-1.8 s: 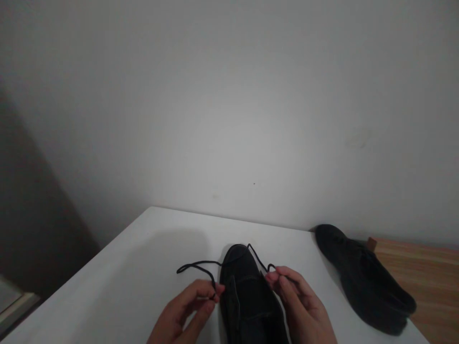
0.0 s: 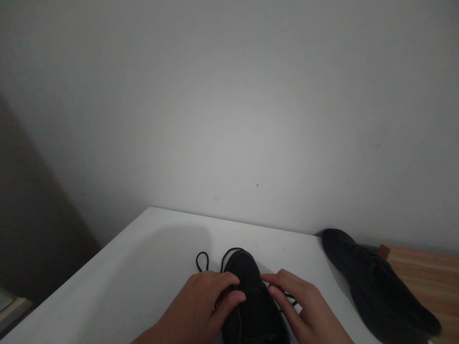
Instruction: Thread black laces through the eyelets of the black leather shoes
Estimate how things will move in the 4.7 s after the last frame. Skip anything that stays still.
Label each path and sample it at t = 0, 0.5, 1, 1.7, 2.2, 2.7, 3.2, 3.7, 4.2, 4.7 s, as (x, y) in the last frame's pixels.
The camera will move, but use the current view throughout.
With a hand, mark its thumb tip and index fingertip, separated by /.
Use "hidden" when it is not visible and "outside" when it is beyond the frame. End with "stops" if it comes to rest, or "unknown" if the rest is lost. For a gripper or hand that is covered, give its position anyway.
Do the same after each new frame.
black shoelace: (226, 253) (203, 256) (260, 258) (214, 287) (225, 257) (295, 273) hidden hidden hidden hidden
black leather shoe: (252, 304) (253, 316) (251, 313) (251, 313) (251, 313) (251, 313) (261, 317) (257, 304) (251, 296) (251, 296)
left hand: (241, 294)/(240, 291) (235, 295)/(236, 299) (256, 258)/(259, 263) (223, 263)/(227, 263) (228, 239)/(229, 239) (267, 242)/(263, 236) outside/(266, 289) outside/(269, 291) unknown
right hand: (268, 288)/(256, 282) (266, 284)/(258, 289) (258, 260)/(259, 256) (255, 265)/(251, 268) (259, 261)/(254, 263) (376, 255)/(391, 252) unknown

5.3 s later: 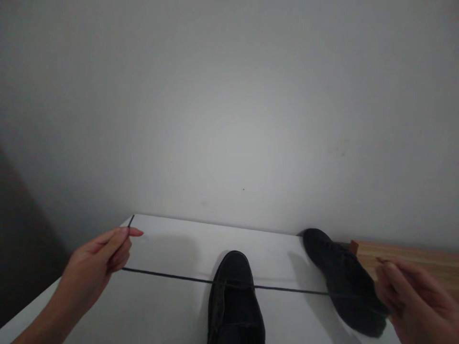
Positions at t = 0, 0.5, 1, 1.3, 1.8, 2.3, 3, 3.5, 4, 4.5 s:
black shoelace: (235, 284) (235, 280) (236, 282) (235, 282) (235, 283) (236, 284) (253, 288) (252, 287) (250, 288) hidden
black leather shoe: (236, 302) (236, 302) (236, 302) (236, 302) (236, 302) (236, 302) (240, 300) (243, 300) (246, 300) (247, 321)
left hand: (132, 227)/(140, 233) (217, 260)/(213, 282) (173, 234)/(177, 243) (156, 243)/(160, 237) (206, 288)/(210, 295) (212, 290)/(218, 298) (230, 304)/(231, 297) (228, 302)/(229, 308) (229, 303)/(233, 302) (242, 292)/(247, 300)
right hand: (384, 269)/(384, 265) (260, 290)/(251, 286) (302, 274)/(298, 277) (326, 279)/(326, 279) (263, 289)/(262, 298) (261, 287)/(261, 298) (264, 290)/(258, 297) (263, 296)/(259, 296) (263, 301)/(253, 287) (257, 296)/(241, 292)

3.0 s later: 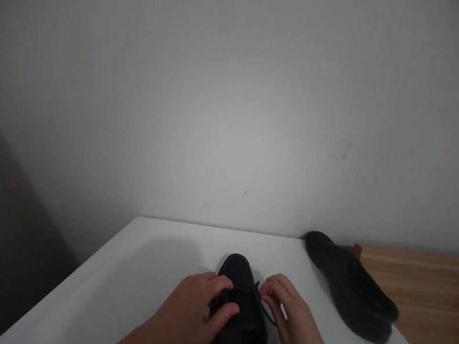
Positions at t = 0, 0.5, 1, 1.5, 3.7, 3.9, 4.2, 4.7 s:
black shoelace: (255, 291) (254, 291) (252, 291) hidden (241, 292) (241, 292) (265, 318) (252, 295)
black leather shoe: (242, 304) (245, 303) (248, 304) (249, 325) (242, 306) (242, 307) (240, 312) (240, 312)
left hand: (233, 308)/(234, 301) (231, 306)/(232, 312) (232, 307)/(236, 306) (244, 296)/(249, 304) (218, 336)/outside (224, 329)/outside (232, 307)/(229, 330) (249, 308)/outside
right hand: (267, 294)/(261, 301) (265, 300)/(261, 300) (265, 305)/(255, 291) (259, 300)/(243, 296) unknown

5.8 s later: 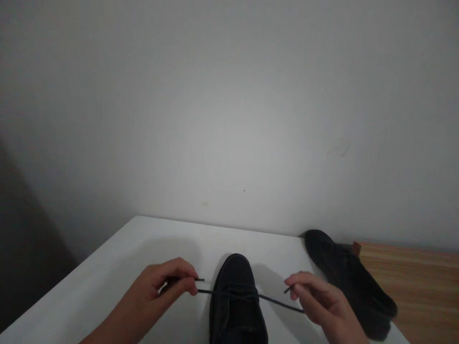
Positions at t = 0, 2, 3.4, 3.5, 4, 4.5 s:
black shoelace: (237, 294) (248, 296) (247, 273) (254, 279) (256, 287) (252, 292)
left hand: (197, 277)/(196, 286) (229, 319)/(235, 320) (254, 278)/(267, 291) (258, 288)/(271, 307) (265, 293)/(283, 306) (268, 303)/(293, 301)
right hand: (292, 287)/(286, 286) (269, 326)/(249, 314) (259, 264)/(249, 252) (243, 283)/(235, 286) (242, 288)/(234, 296) (248, 290)/(239, 292)

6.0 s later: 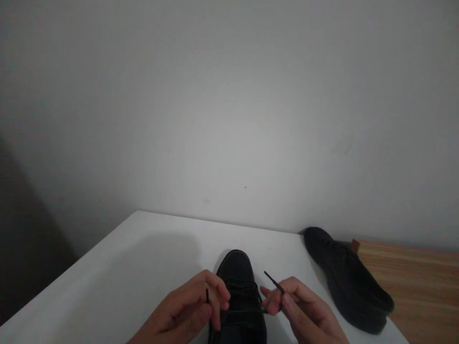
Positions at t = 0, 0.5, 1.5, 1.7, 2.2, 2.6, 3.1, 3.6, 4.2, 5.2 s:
black shoelace: (242, 295) (238, 298) (242, 296) (241, 295) (241, 296) (242, 298) (247, 300) (254, 303) hidden (254, 296)
left hand: (213, 304)/(221, 335) (188, 286)/(194, 319) (214, 302)/(224, 310) (213, 303)/(224, 310) (218, 319)/(232, 309) (221, 324)/(229, 334) (246, 304)/(253, 316) (242, 304)/(246, 314) (255, 323)/(257, 326) (242, 334)/(237, 338)

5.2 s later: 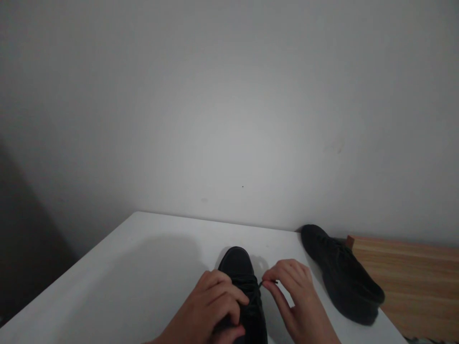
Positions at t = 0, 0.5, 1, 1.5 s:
black shoelace: (252, 288) (250, 283) (249, 285) (245, 282)
left hand: (241, 322)/(237, 325) (256, 306)/(258, 317) (244, 305)/(258, 312) (251, 304)/(253, 307)
right hand: (267, 283)/(266, 288) (257, 308)/(257, 311) (254, 290)/(248, 296) (250, 291)/(247, 298)

